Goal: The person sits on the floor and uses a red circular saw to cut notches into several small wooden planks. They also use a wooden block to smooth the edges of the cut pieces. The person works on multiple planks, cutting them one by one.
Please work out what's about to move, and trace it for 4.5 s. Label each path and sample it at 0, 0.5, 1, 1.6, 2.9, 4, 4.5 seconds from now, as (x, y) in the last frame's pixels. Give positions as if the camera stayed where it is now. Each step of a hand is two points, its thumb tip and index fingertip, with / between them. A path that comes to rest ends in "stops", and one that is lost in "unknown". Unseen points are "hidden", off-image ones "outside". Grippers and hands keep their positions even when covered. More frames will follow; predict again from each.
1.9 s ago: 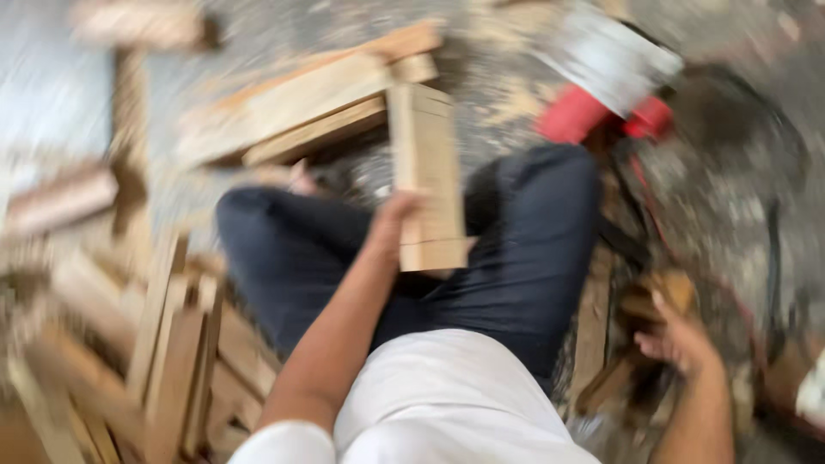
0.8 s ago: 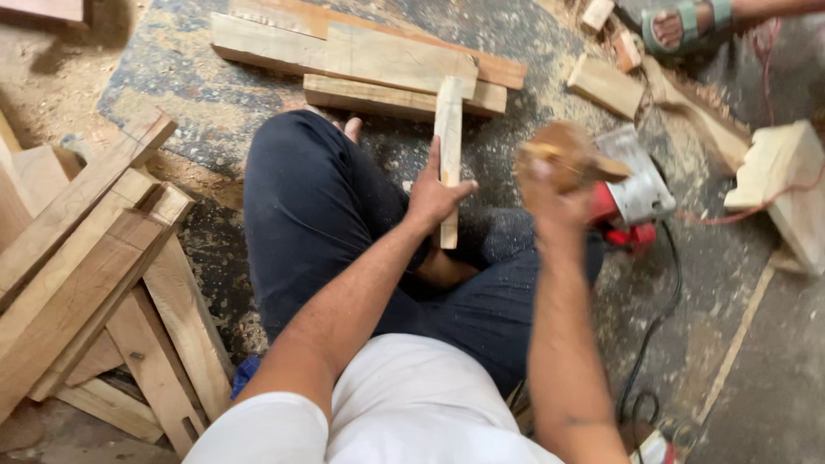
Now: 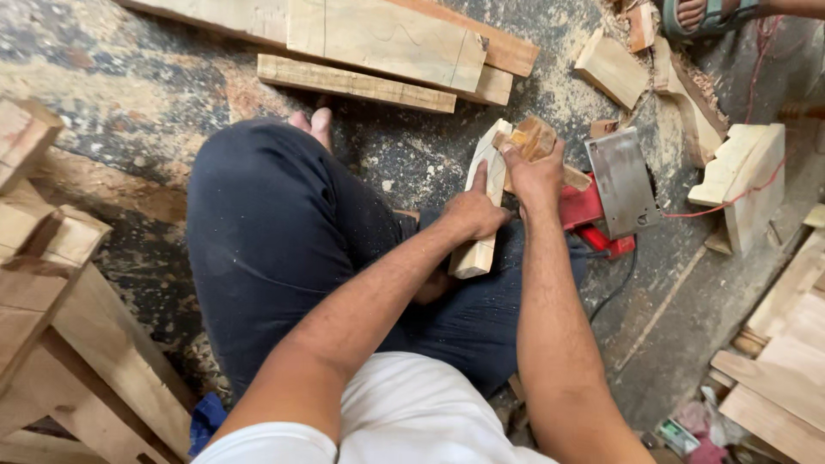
short pale wooden plank with pencil marks: (482, 197) (484, 204) (481, 203) (479, 205) (468, 203) (470, 175) (473, 170)
wooden block marking gauge: (534, 143) (536, 149) (539, 128) (528, 164) (526, 130) (516, 251) (519, 237)
left hand: (509, 215)/(473, 157) (505, 221)/(473, 164) (502, 225)/(474, 164) (498, 226)/(469, 167) (467, 192)/(458, 178) (456, 197)/(448, 177) (459, 197)/(449, 178)
right hand: (507, 147)/(551, 134) (506, 155)/(551, 138) (521, 128)/(558, 119) (537, 168)/(545, 150) (504, 119)/(539, 112) (491, 254)/(518, 235) (490, 244)/(519, 220)

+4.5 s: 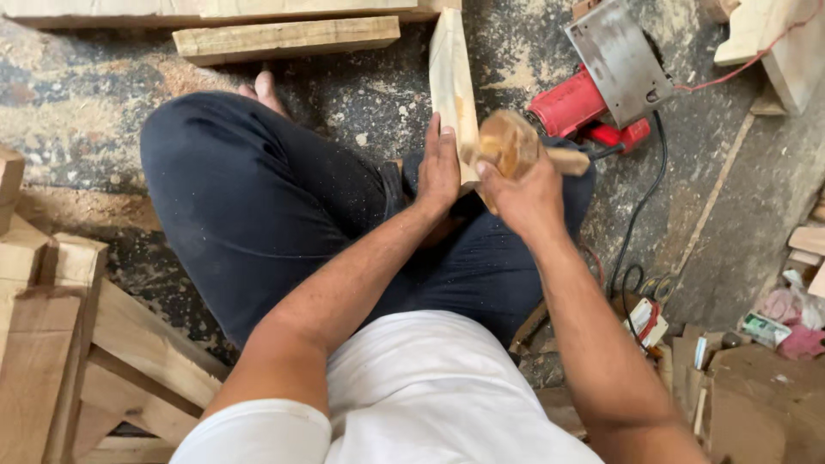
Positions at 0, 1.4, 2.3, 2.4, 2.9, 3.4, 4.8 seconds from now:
short pale wooden plank with pencil marks: (452, 97) (447, 99) (506, 64) (507, 66) (500, 48) (515, 115) (513, 111)
wooden block marking gauge: (512, 148) (518, 189) (576, 83) (580, 71) (571, 48) (587, 81) (566, 96)
left hand: (444, 129)/(433, 114) (434, 121)/(429, 105) (498, 39)/(512, 18) (499, 48)/(512, 25) (491, 32)/(503, 8) (512, 99)/(527, 75) (508, 88)/(519, 69)
right hand: (481, 164)/(508, 131) (485, 213)/(535, 184) (537, 93)/(572, 62) (543, 75)/(574, 55) (531, 72)/(578, 44) (551, 87)/(590, 63) (565, 140)/(565, 104)

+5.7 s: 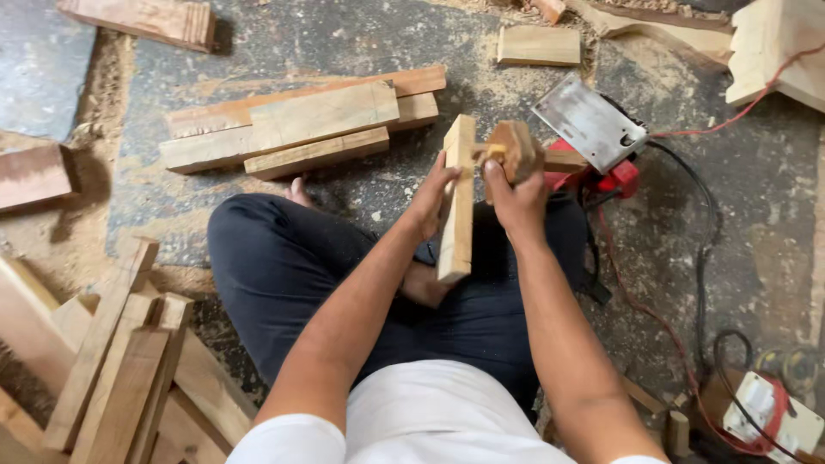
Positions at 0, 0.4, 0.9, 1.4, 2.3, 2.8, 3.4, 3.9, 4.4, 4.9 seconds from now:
short pale wooden plank with pencil marks: (456, 197) (461, 210) (475, 217) (475, 215) (472, 213) (471, 215) (441, 191) (446, 189) (450, 188) (442, 189)
wooden block marking gauge: (514, 152) (491, 132) (490, 128) (490, 126) (485, 125) (487, 135) (472, 203) (454, 217) (456, 190) (449, 203)
left hand: (458, 173)/(447, 151) (472, 188)/(456, 166) (482, 196)/(464, 174) (485, 193)/(465, 170) (480, 196)/(461, 174) (479, 195)/(461, 172) (428, 194)/(428, 182) (435, 198)/(431, 188) (439, 195)/(434, 186) (432, 182)/(429, 183)
right hand: (493, 164)/(518, 141) (476, 144)/(496, 131) (480, 150)/(509, 128) (484, 146)/(505, 126) (499, 134)/(514, 125) (499, 144)/(518, 133) (470, 233)/(495, 210) (452, 234)/(476, 202) (459, 219)/(482, 194) (452, 225)/(483, 179)

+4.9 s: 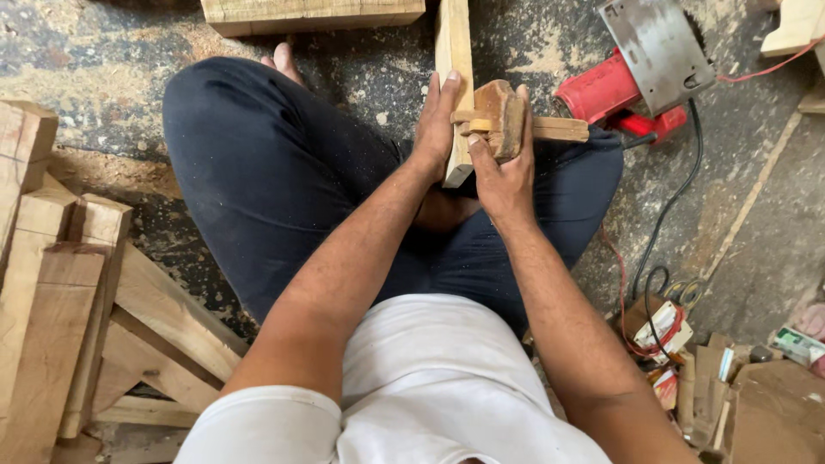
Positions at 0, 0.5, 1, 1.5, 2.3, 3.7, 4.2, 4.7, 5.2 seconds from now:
short pale wooden plank with pencil marks: (455, 88) (459, 85) (453, 80) (487, 55) outside outside outside outside outside
wooden block marking gauge: (503, 122) hidden (558, 221) (629, 319) (627, 306) stops
left hand: (451, 77)/(435, 74) (453, 72)/(433, 76) (450, 69)/(433, 69) (481, 68)/(493, 64) outside outside outside/(557, 2) outside outside
right hand: (474, 141)/(525, 91) (480, 185)/(532, 136) (496, 244)/(531, 206) (566, 304)/(592, 273) (573, 245)/(586, 234) (599, 178)/(635, 168) (613, 172)/(647, 156) (686, 140)/(637, 138) (660, 99)/(645, 86)

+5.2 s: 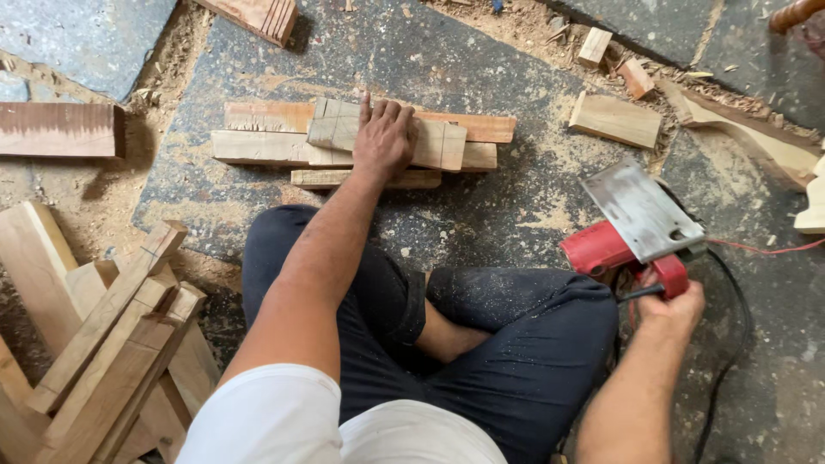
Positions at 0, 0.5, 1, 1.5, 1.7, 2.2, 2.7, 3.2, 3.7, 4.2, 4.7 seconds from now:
red circular saw: (637, 229) (633, 193) (509, 179) (498, 193) (488, 191) (482, 165) (491, 108) (559, 204) (587, 214) (585, 213) (571, 215)
left hand: (416, 123)/(409, 110) (420, 131)/(419, 105) (420, 119)/(415, 120) (426, 116)/(417, 113) (429, 115)/(420, 110) (434, 115)/(425, 112) (433, 114)/(424, 107) (428, 163)/(422, 102) (415, 136)/(413, 107) (411, 137)/(408, 101) (410, 153)/(393, 122)
right hand: (688, 265)/(672, 252) (722, 203)/(715, 191) (549, 237)/(566, 203) (531, 244)/(539, 228) (532, 239)/(541, 229) (535, 210)/(543, 197) (533, 145)/(546, 123) (565, 235)/(585, 215) (567, 247)/(587, 230) (568, 251)/(587, 233) (556, 246)/(574, 226)

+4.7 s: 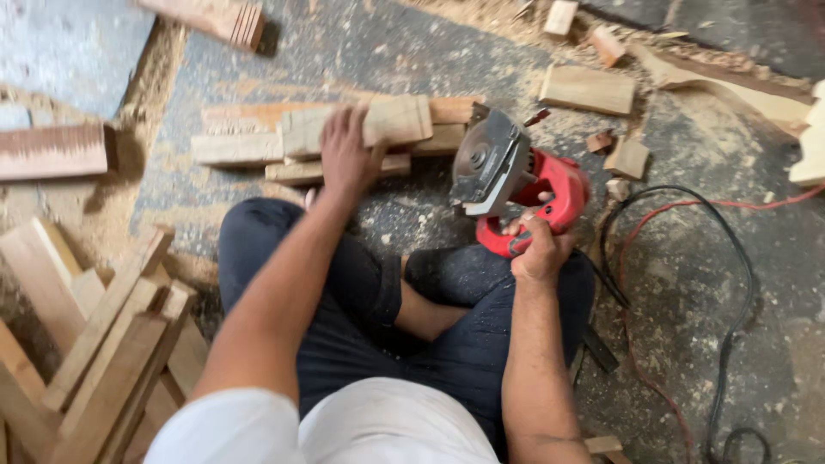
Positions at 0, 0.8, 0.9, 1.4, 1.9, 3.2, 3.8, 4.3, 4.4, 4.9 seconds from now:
red circular saw: (518, 177) (487, 269) (499, 274) (519, 280) (505, 294) (499, 305) (499, 306) (515, 309) (516, 306) (515, 293)
left hand: (385, 144)/(365, 115) (435, 246)/(456, 245) (452, 250)/(468, 242) (485, 248)/(490, 234) (466, 251)/(468, 245) (488, 277)/(502, 247) (481, 270)/(496, 242) (484, 261)/(474, 251) (483, 261)/(471, 251) (460, 267)/(465, 240)
right hand: (529, 217)/(546, 196) (447, 352)/(463, 325) (448, 355)/(461, 330) (571, 338)/(610, 294) (564, 361)/(586, 312) (586, 299)/(566, 282) (648, 370)/(634, 329) (629, 357)/(620, 343) (621, 369)/(625, 358) (532, 367)/(630, 354)

